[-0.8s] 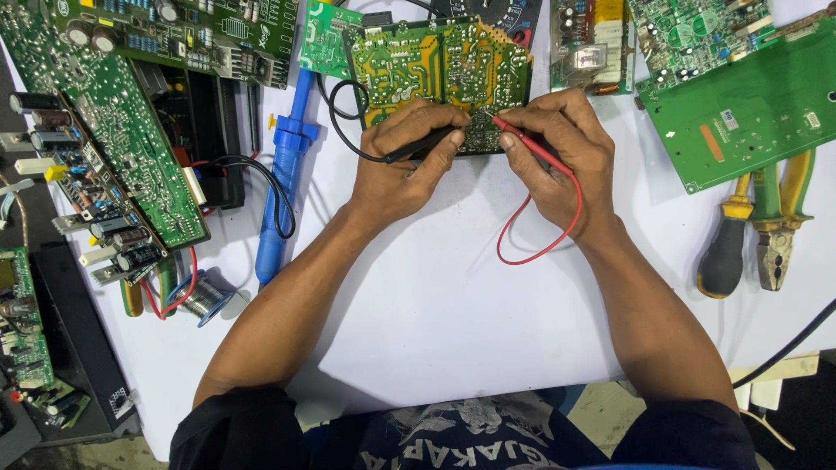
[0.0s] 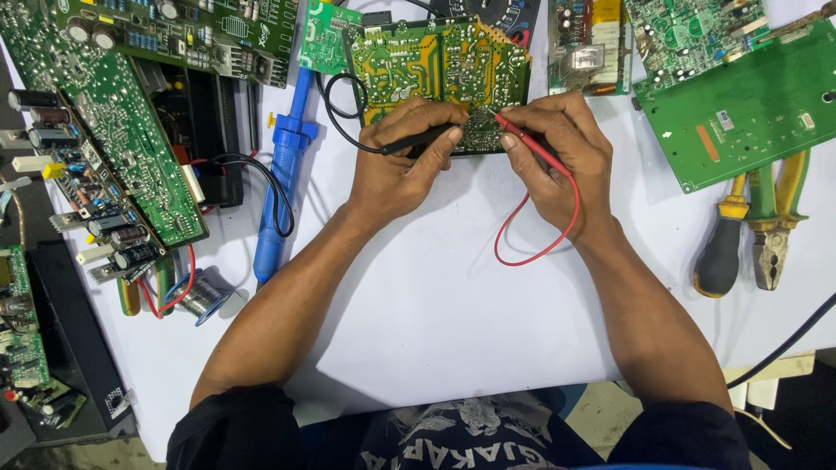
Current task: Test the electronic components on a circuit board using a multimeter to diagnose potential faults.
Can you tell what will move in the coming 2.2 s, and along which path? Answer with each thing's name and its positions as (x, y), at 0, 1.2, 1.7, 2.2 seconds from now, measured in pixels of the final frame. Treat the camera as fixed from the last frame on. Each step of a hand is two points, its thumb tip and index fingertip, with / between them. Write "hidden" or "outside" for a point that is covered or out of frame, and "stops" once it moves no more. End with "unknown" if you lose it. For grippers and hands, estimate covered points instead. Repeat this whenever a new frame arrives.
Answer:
right hand: (507, 132)/(505, 112) (505, 142)/(501, 129) (506, 140)/(503, 127) (512, 139)/(510, 125)

